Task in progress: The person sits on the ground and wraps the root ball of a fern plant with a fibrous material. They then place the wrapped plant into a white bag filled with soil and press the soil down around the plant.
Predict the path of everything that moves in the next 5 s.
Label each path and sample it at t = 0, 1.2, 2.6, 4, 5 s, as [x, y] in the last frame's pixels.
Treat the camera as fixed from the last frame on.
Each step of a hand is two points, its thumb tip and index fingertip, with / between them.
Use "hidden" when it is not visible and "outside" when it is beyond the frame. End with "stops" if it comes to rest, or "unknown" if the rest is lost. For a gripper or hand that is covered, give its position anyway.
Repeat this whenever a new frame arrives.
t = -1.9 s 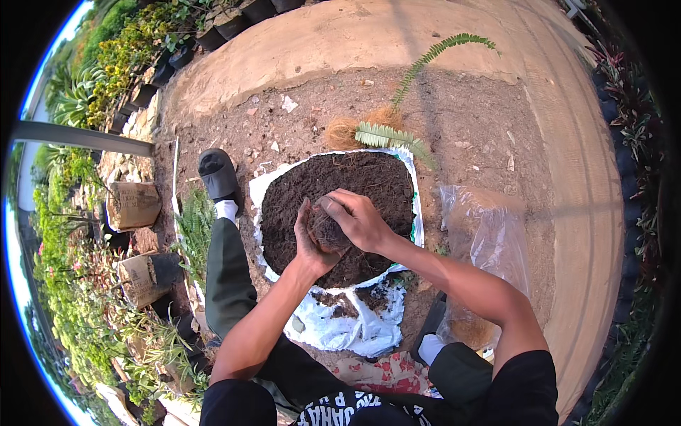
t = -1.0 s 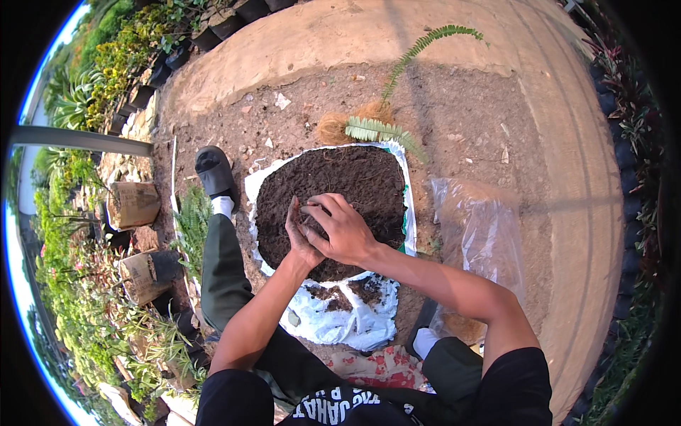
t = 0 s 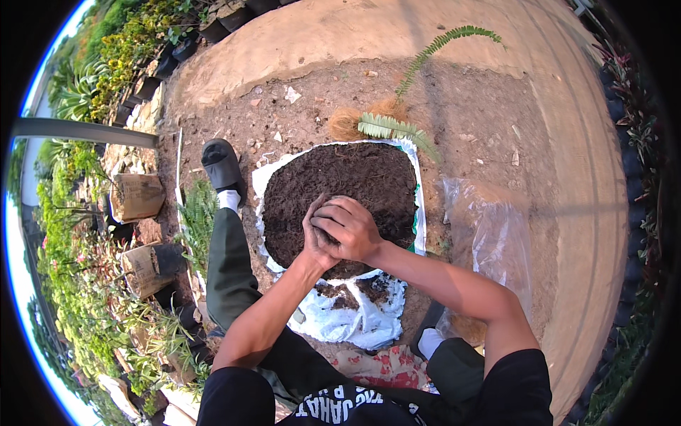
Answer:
dark soil ball: [334, 227] [338, 210] [349, 198] [294, 232] [278, 214]
left hand: [313, 198]/[341, 194] [314, 189]/[336, 189] [337, 169]/[358, 177] [258, 207]/[293, 208] [252, 199]/[278, 194]
right hand: [317, 238]/[316, 219] [333, 193]/[331, 193] [409, 190]/[396, 197] [283, 224]/[284, 210] [359, 225]/[389, 194]

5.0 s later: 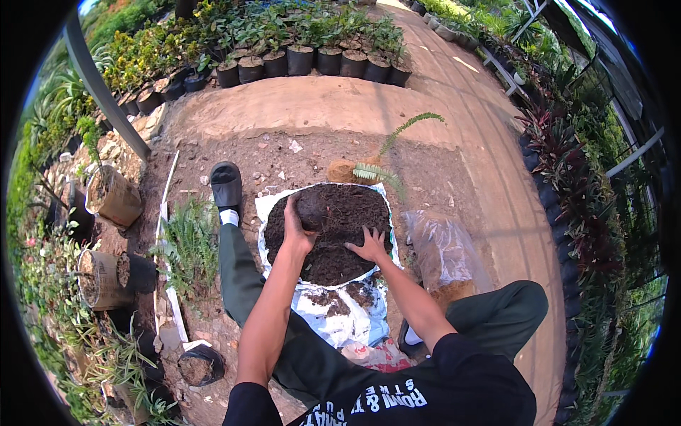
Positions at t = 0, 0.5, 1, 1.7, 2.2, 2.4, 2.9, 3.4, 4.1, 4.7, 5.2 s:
dark soil ball: [312, 209] [302, 204] [303, 202] [306, 202] [308, 203] [309, 205] [310, 205] [331, 220] [345, 233] [340, 242] [343, 238]
left hand: [296, 193]/[312, 196] [286, 186]/[301, 189] [287, 185]/[302, 186] [292, 187]/[305, 188] [294, 187]/[309, 189] [295, 189]/[310, 191] [297, 189]/[310, 191] [314, 199]/[324, 207] [340, 211]/[347, 217] [332, 223]/[341, 231] [331, 221]/[344, 228]
right hand: [345, 245]/[366, 225] [326, 244]/[344, 222] [311, 250]/[326, 225] [318, 251]/[328, 232] [318, 252]/[327, 232] [320, 251]/[327, 232] [327, 246]/[332, 232] [354, 217]/[353, 211] [356, 214]/[351, 210] [352, 224]/[347, 221] [356, 220]/[351, 215]

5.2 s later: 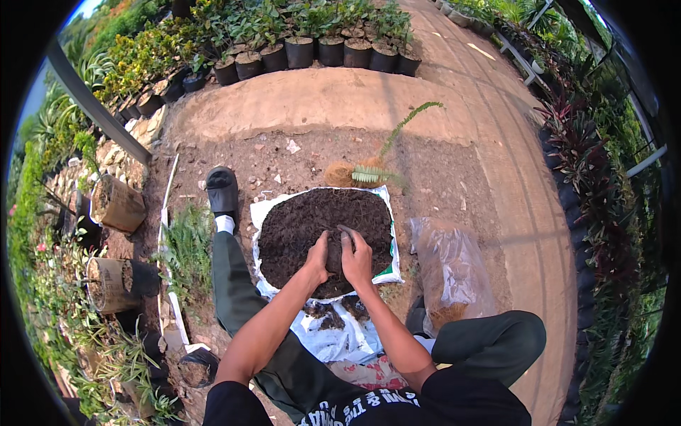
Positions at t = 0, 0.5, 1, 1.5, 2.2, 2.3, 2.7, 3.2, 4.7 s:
dark soil ball: [335, 252] [335, 255] [350, 254] [352, 261] [353, 263] [352, 261] [346, 251] [346, 255] [338, 252]
left hand: [325, 232]/[340, 238] [322, 235]/[336, 240] [342, 235]/[349, 239] [351, 239]/[352, 244] [349, 241]/[354, 245] [347, 240]/[353, 243] [340, 227]/[354, 229] [354, 239]/[352, 244] [329, 228]/[343, 233]
right hand: [347, 235]/[343, 229] [345, 240]/[342, 232] [348, 245]/[364, 229] [352, 246]/[357, 238] [354, 250]/[359, 243] [355, 247]/[357, 241] [359, 238]/[360, 231] [359, 248]/[356, 240] [322, 250]/[334, 236]

